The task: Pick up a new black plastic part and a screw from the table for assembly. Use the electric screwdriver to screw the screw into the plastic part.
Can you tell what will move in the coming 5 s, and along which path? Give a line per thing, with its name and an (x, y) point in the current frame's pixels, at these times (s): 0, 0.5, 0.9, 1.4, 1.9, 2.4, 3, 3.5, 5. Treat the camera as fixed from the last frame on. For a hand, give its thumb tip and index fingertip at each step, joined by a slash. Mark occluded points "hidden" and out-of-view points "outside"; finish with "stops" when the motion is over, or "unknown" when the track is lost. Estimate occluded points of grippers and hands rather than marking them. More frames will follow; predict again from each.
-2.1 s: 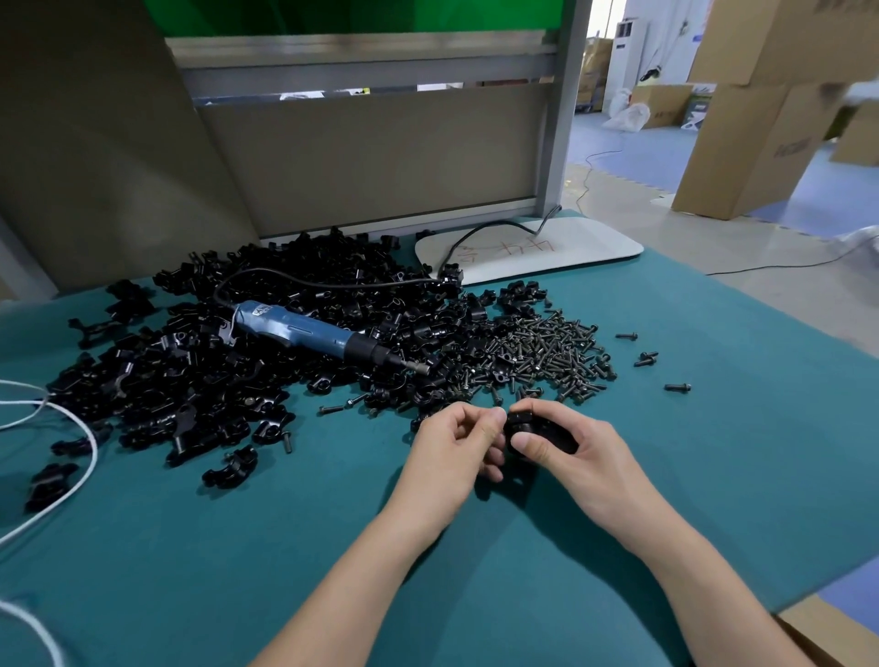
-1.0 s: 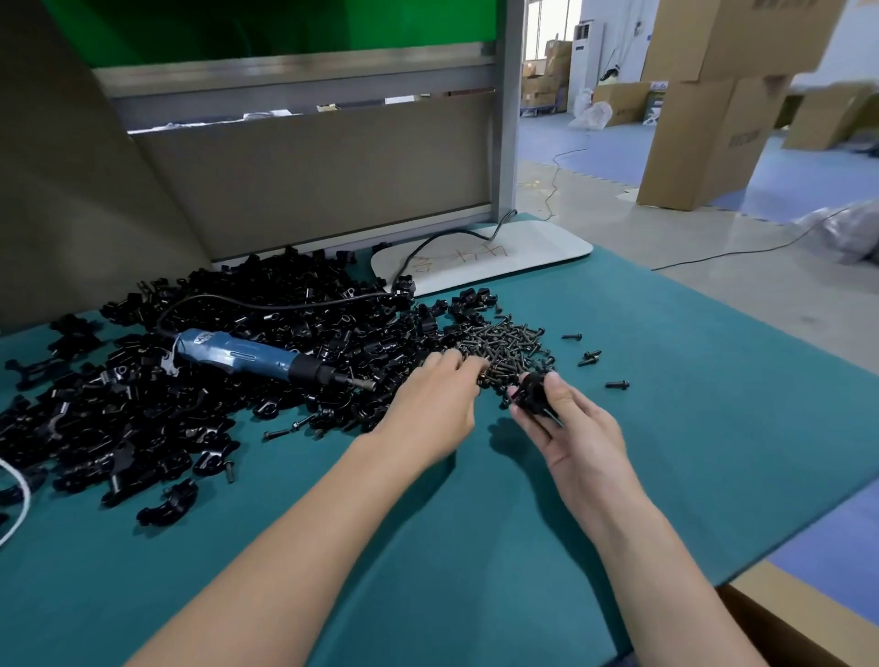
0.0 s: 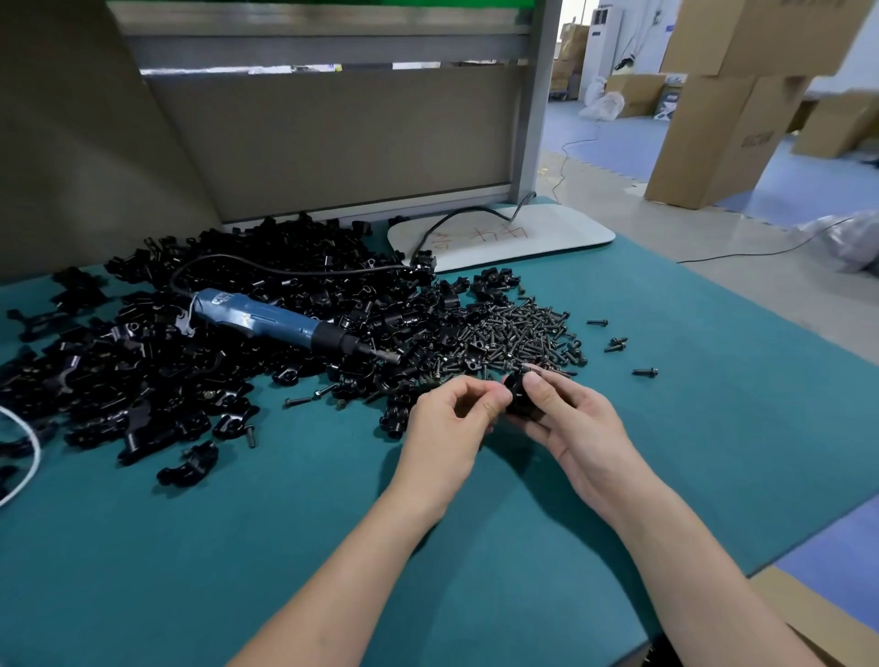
black plastic clamp part: (522, 393) (522, 393) (523, 396) (519, 398) (516, 401) (513, 404) (471, 367) (462, 354) (479, 349)
small dark screw: (499, 382) (495, 391) (496, 402) (496, 405) (496, 408) hidden hidden hidden hidden
blue electric screwdriver: (286, 326) (286, 326) (286, 326) (286, 326) (286, 326) (286, 326) (286, 326) (289, 327) (322, 292)
left hand: (504, 389)/(509, 394) (503, 390)/(498, 382) (505, 407)/(504, 392) (498, 414)/(502, 408) (499, 415)/(492, 420) (496, 404)/(486, 430) (454, 383)/(453, 374) (287, 299)/(260, 324) (341, 272)/(337, 281)
right hand: (531, 375)/(510, 371) (531, 373)/(511, 371) (531, 377)/(508, 373) (528, 379)/(504, 379) (522, 385)/(499, 381) (520, 388)/(502, 376) (474, 348)/(449, 358) (470, 336)/(451, 335) (481, 333)/(470, 326)

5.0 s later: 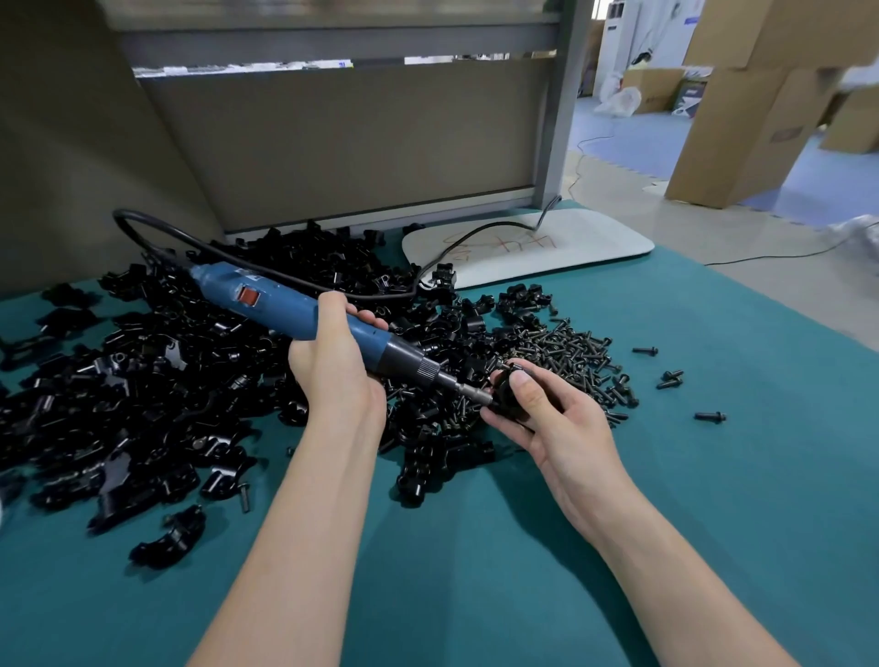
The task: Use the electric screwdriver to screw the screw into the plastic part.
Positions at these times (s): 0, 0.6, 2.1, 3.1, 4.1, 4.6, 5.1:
black plastic clamp part: (515, 393) (514, 395) (514, 393) (506, 401) (509, 400) (509, 400) (545, 398)
blue electric screwdriver: (330, 326) (334, 327) (293, 356) (324, 354) (329, 357) (335, 363) (307, 366)
left hand: (352, 300)/(347, 313) (358, 304)/(352, 314) (300, 321)/(290, 334) (327, 323)/(318, 332) (335, 327)/(326, 334) (342, 337)/(331, 345) (286, 331)/(283, 342)
right hand: (520, 376)/(503, 363) (518, 377)/(497, 369) (495, 388)/(489, 361) (483, 396)/(478, 370) (487, 391)/(479, 372) (479, 399)/(479, 369) (518, 387)/(520, 367)

